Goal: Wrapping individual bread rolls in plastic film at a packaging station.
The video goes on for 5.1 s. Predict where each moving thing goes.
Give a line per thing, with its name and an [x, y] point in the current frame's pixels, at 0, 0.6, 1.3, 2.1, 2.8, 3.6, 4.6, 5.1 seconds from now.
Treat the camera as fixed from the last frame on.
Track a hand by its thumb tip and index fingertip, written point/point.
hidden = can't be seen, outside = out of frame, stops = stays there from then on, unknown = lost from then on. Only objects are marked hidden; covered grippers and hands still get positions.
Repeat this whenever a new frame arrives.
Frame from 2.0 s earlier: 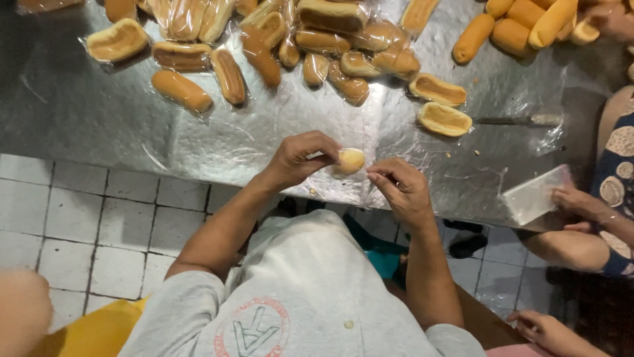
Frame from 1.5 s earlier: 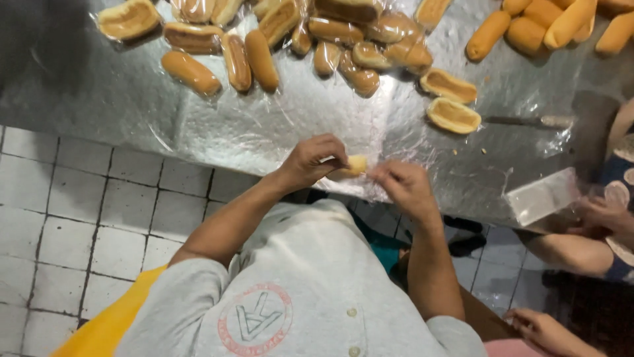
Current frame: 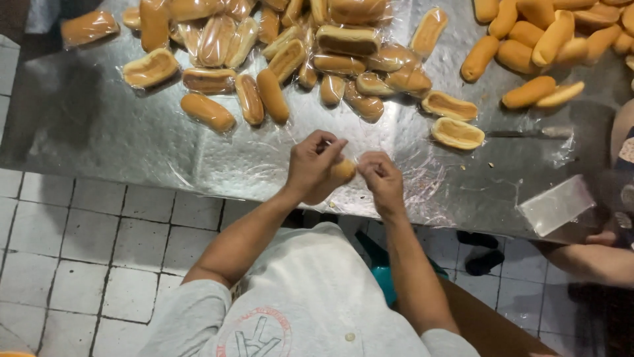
bread roll in clear wrapper: [335, 177] [325, 186] outside outside outside outside hidden hidden
bread roll in clear wrapper: [272, 96] [272, 96] [261, 91] [337, 175] [349, 176] [321, 172] [220, 35] outside
bread roll in clear wrapper: hidden hidden hidden [334, 66] [334, 66] [334, 66] [335, 61] [359, 108]
left hand: [344, 141]/[339, 144] [335, 204]/[335, 188] [276, 120]/[286, 105] [330, 181]/[331, 172] [351, 184]/[349, 184] [342, 129]/[339, 130] [326, 74]/[312, 60] [360, 127]/[357, 107]
right hand: [357, 169]/[357, 158] [339, 197]/[340, 197] [388, 209]/[384, 213] [346, 176]/[345, 171] [351, 189]/[353, 184] [356, 154]/[357, 154] [401, 206]/[399, 210] [404, 191]/[410, 187]

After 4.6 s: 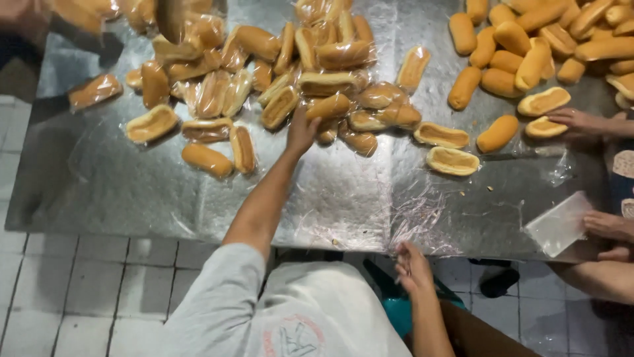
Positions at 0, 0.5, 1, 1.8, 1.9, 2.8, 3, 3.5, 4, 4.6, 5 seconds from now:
bread roll in clear wrapper: [219, 101] [179, 52] [179, 52] [179, 52] [179, 52] [179, 52] [179, 52] [179, 52] hidden hidden hidden
bread roll in clear wrapper: [327, 107] [351, 157] [343, 251] [350, 263] [349, 266] [327, 210] [329, 231] [183, 45] stops
bread roll in clear wrapper: [279, 107] [279, 107] [279, 107] [279, 107] [279, 107] [279, 107] [279, 107] [279, 107] [283, 113] [344, 165] [339, 173]
left hand: [320, 118]/[306, 105] [355, 169]/[351, 150] [337, 227]/[337, 219] [354, 244]/[349, 241] [350, 245]/[354, 239] [331, 189]/[328, 189] [323, 231]/[327, 211] [258, 143]/[260, 142] [292, 133]/[275, 119] [337, 177]/[337, 154] [332, 184]/[329, 165]
right hand: [404, 241]/[402, 246] [404, 230]/[410, 224] [356, 230]/[354, 223] [351, 248]/[354, 244] [347, 250]/[351, 246] [355, 199]/[358, 194] [341, 225]/[344, 225] [376, 231]/[378, 235] [398, 257]/[395, 256] [362, 203]/[372, 188] [361, 215]/[368, 205]

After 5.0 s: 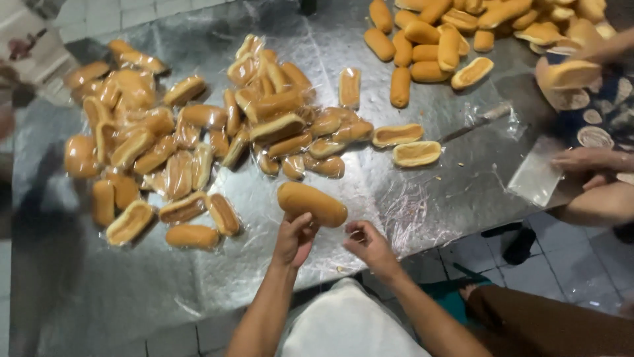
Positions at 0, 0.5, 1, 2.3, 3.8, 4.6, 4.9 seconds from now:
bread roll in clear wrapper: [312, 204] [348, 251] [330, 253] [317, 254] [200, 184] hidden hidden
bread roll in clear wrapper: [326, 166] [326, 166] [326, 166] [326, 166] [326, 166] [310, 212] [314, 234]
left hand: [311, 216]/[303, 199] [339, 263]/[334, 231] [333, 259]/[332, 256] [321, 254]/[318, 252] [200, 210]/[211, 201] [297, 226]/[298, 229] [319, 234]/[315, 221]
right hand: [346, 235]/[350, 223] [354, 259]/[353, 260] [353, 263]/[347, 260] [353, 259]/[361, 261] [350, 238]/[357, 243] [310, 227]/[318, 220] [334, 224]/[341, 209]

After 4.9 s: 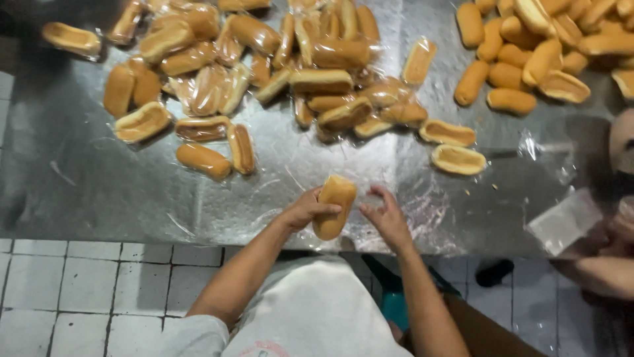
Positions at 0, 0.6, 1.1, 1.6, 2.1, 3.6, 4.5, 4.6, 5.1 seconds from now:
bread roll in clear wrapper: [334, 207] [354, 228] [353, 217] [348, 247] [316, 242] [221, 81] stops
bread roll in clear wrapper: [344, 116] [344, 116] [344, 116] [344, 116] [344, 116] [325, 134] [314, 210] [310, 207] [315, 222]
left hand: [343, 211]/[341, 196] [341, 224]/[342, 218] [335, 221]/[339, 204] [343, 242]/[344, 239] [319, 209]/[314, 210] [295, 194]/[290, 188] [320, 219]/[320, 212] [319, 216]/[317, 209] [326, 225]/[316, 217]
right hand: [361, 207]/[370, 192] [364, 227]/[363, 225] [361, 226]/[362, 224] [341, 248]/[346, 243] [422, 232]/[424, 235] [330, 159]/[343, 153] [341, 215]/[338, 209] [340, 215]/[338, 209] [320, 229]/[325, 226]

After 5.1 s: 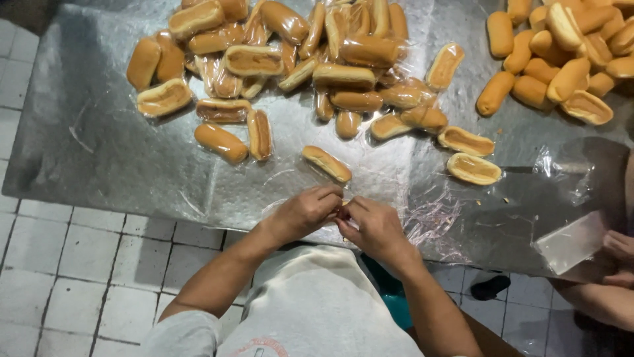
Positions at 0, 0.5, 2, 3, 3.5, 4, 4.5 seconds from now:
bread roll in clear wrapper: [343, 210] [332, 204] [237, 57] stops
bread roll in clear wrapper: [327, 165] [327, 165] [340, 200] [367, 211] [355, 204] [383, 217] [382, 188]
left hand: [346, 215]/[336, 206] [339, 177]/[337, 173] [344, 220]/[351, 180] [360, 236]/[369, 176] [351, 218]/[358, 183] [360, 228]/[372, 200] [374, 207]/[372, 203]
right hand: [339, 219]/[344, 216] [379, 198]/[383, 184] [373, 197]/[379, 164] [385, 218]/[387, 212] [386, 222]/[397, 207] [382, 222]/[380, 216] [400, 202]/[401, 199]

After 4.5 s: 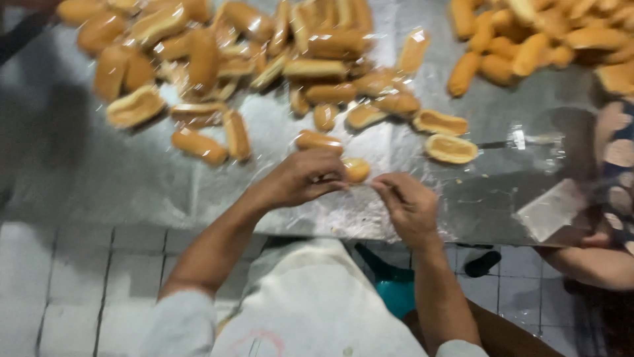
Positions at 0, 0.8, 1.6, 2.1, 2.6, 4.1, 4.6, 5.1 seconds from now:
bread roll in clear wrapper: [354, 172] [347, 193] [338, 194] [339, 171] [327, 209] hidden hidden hidden
bread roll in clear wrapper: [319, 143] [319, 143] [319, 143] [319, 143] [319, 143] [310, 156] [339, 208] [339, 224]
left hand: [349, 192]/[347, 188] [341, 195]/[340, 196] [338, 176]/[334, 174] [329, 170]/[326, 172] [323, 216]/[322, 201] [293, 149]/[295, 140] [324, 223]/[320, 206] [334, 240]/[331, 227]
right hand: [374, 184]/[375, 181] [360, 207]/[359, 208] [360, 217]/[369, 182] [351, 185]/[352, 184] [339, 202]/[339, 203] [327, 205]/[332, 192] [342, 221]/[342, 214] [346, 232]/[344, 230]

